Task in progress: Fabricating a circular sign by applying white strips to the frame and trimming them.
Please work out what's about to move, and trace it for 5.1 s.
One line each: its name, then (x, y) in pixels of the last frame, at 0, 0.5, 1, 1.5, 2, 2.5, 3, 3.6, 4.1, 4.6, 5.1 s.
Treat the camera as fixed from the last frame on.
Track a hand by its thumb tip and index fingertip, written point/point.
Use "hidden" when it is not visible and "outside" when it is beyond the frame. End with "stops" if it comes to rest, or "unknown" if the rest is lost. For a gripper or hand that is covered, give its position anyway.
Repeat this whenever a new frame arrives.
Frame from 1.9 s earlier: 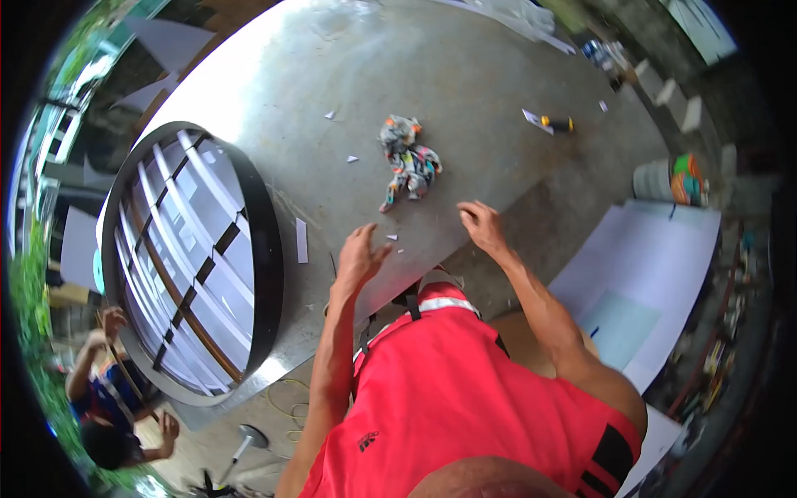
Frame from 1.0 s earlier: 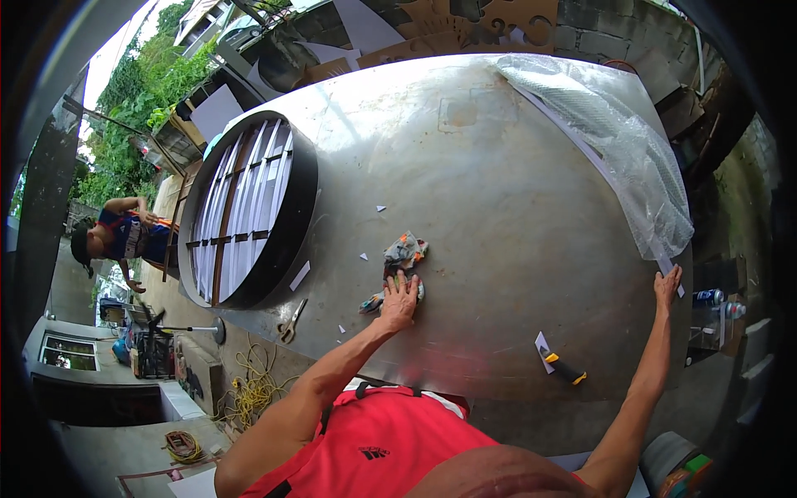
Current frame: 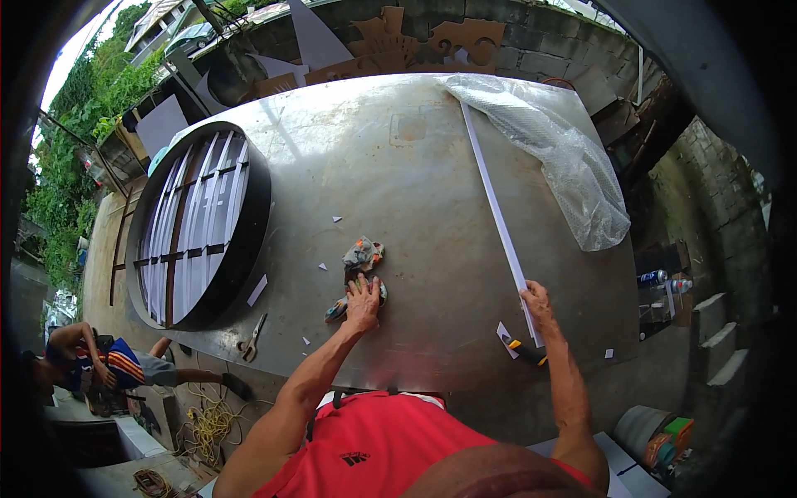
long white plastic strip: (497, 214) (332, 316) (298, 283) (287, 237) (257, 292) (179, 274) (170, 268) (162, 270) (162, 272) (142, 260) (125, 258)
long white plastic strip: (497, 214) (337, 314) (306, 278) (291, 262) (273, 323) (269, 329) stops
left hand: (375, 326)/(375, 279) (363, 318)/(374, 317) (339, 327)/(358, 327) (318, 299)/(336, 300) (272, 333)/(283, 341) (143, 277)/(158, 273) (146, 240)/(152, 239) (159, 223)/(164, 223) (159, 222)/(164, 223) (92, 210)/(97, 208) (55, 245)/(59, 249)
right hand: (520, 289)/(520, 284) (386, 384)/(390, 376) (382, 403)/(389, 394) (369, 353)/(376, 349) (304, 336)/(310, 331) (185, 343)/(190, 336) (162, 328)/(168, 323) (142, 324)/(151, 317) (145, 323)/(152, 312) (141, 327)/(141, 315) (178, 349)/(181, 346)

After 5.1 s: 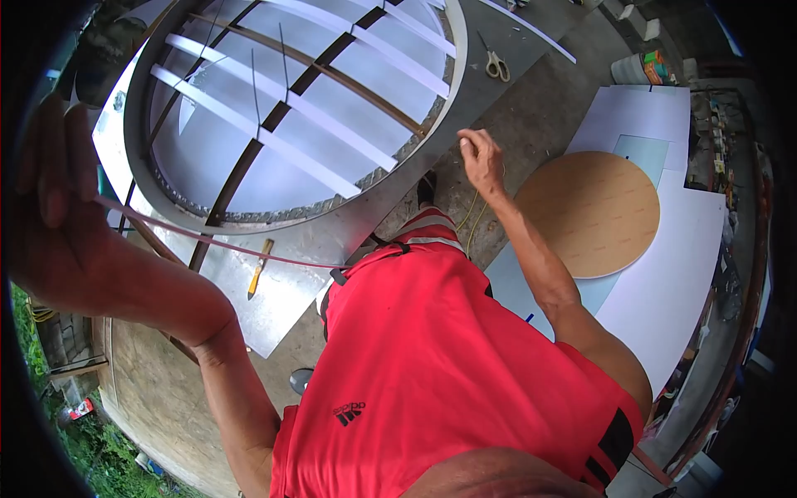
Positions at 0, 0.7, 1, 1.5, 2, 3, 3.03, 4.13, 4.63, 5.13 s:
long white plastic strip: (187, 233) outside (546, 5) (515, 33) (519, 27) outside outside outside outside outside
cream-handled scissors: (493, 60) (489, 58) (504, 52) outside outside outside outside (519, 2) stops
right hand: (464, 141)/(461, 134) (493, 71)/(496, 68) (508, 66)/(506, 67) outside outside (536, 10)/(526, 15) (535, 10)/(525, 15) (526, 14)/(528, 19) (526, 12)/(524, 17) (520, 14)/(521, 16)

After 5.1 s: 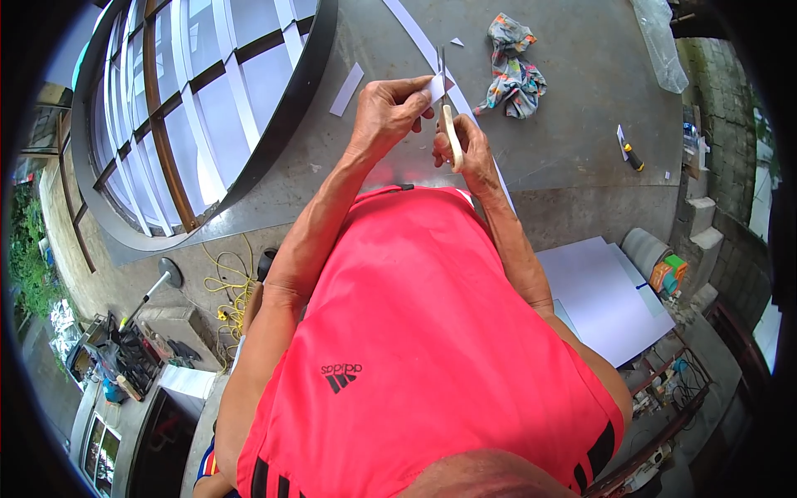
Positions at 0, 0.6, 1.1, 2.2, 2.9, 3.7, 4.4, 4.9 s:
long white plastic strip: (435, 88) (385, 104) (336, 188) (128, 240) (124, 219) (128, 173) (126, 164) (137, 166)
cream-handled scissors: (448, 112) (428, 114) (436, 115) (436, 115) (436, 115) hidden hidden hidden
left hand: (426, 89)/(432, 77) (406, 79)/(413, 78) (398, 87)/(406, 93) (99, 215)/(107, 188) (90, 170)/(96, 166) (106, 155)/(113, 152) (102, 163)/(108, 152) (105, 166)/(112, 156)
right hand: (430, 139)/(444, 139) (437, 125)/(444, 120) (369, 157)/(361, 163) (119, 228)/(119, 228) (111, 222)/(119, 221) (110, 108)/(114, 110) (101, 69)/(102, 57) (119, 54)/(120, 43)

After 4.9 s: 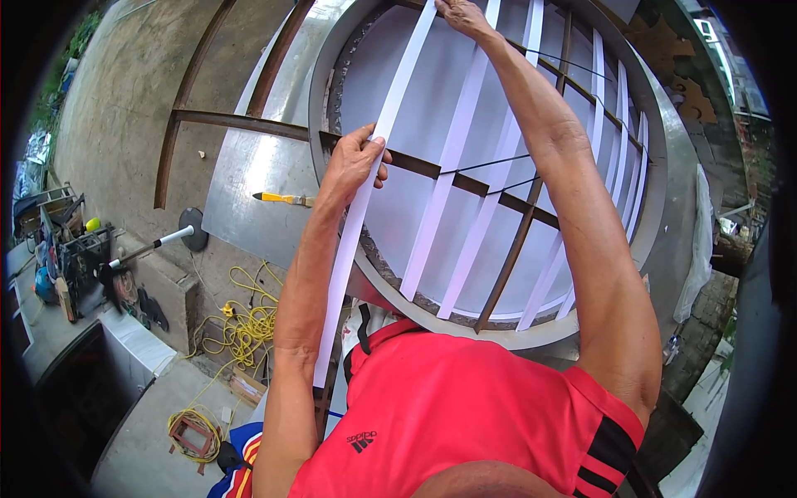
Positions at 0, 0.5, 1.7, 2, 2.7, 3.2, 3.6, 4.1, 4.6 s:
long white plastic strip: (372, 162) (368, 156) (366, 165) (371, 166) (380, 166) (374, 166) (376, 143) (372, 154) (372, 153)
left hand: (382, 138)/(381, 127) (379, 140)/(382, 142) (367, 147)/(372, 155) (370, 149)/(378, 155) (382, 150)/(387, 161) (381, 145)/(387, 159) (376, 145)/(383, 158) (377, 141)/(354, 129) (449, 200)/(435, 137)
right hand: (438, 4)/outside (434, 2)/outside (437, 10)/outside (438, 6)/outside (438, 1)/outside (436, 7)/outside outside (560, 16)/(534, 15) (523, 2)/(501, 7)

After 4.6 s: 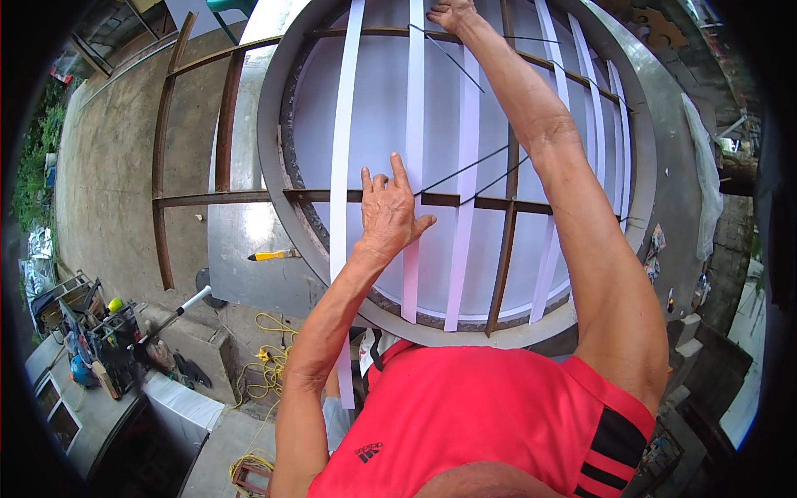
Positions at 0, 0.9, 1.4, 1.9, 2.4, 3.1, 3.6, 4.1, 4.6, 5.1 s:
left hand: (426, 217)/(395, 161) (421, 214)/(404, 189) (404, 220)/(402, 227) (422, 248)/(415, 236) (415, 237)/(412, 236) (415, 224)/(404, 232) (421, 146)/(393, 143) (428, 146)/(400, 149) stops
right hand: outside outside (434, 222)/(427, 223) (386, 202)/(404, 217) (383, 217)/(403, 232) (399, 278)/(397, 281) (446, 144)/(442, 136) (351, 85)/(365, 94) (365, 88)/(381, 94) (369, 95)/(377, 105)

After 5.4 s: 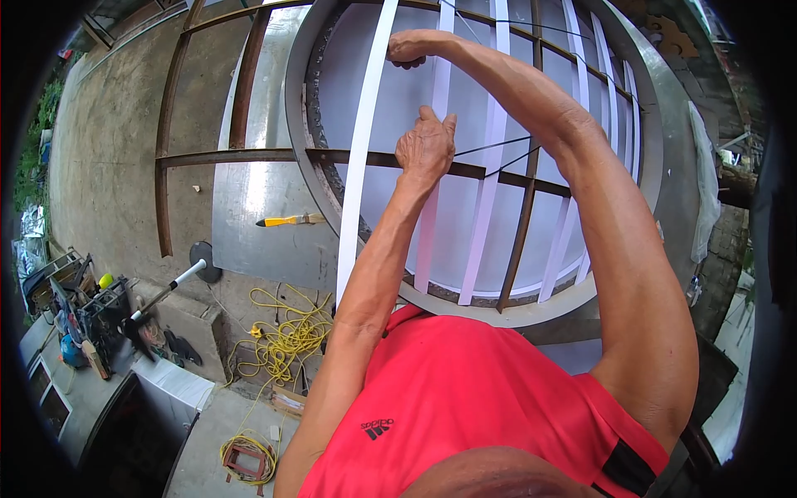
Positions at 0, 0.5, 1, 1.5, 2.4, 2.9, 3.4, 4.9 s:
long white plastic strip: (357, 152) (357, 152) (357, 152) (357, 152) (364, 182) (374, 147) (371, 153) (362, 221)
left hand: (451, 116)/(428, 122) (410, 176)/(401, 171) (429, 134)/(415, 127) (428, 128)/(409, 135) (371, 148)/(360, 130) (376, 146)/(374, 126) (372, 154)/(366, 127) (366, 215)/(354, 184)
right hand: (394, 56)/(402, 66) (413, 75)/(406, 72) (469, 172)/(464, 177) (444, 117)/(437, 98) (430, 24)/(423, 15) (391, 16)/(399, 0) (393, 7)/outside outside

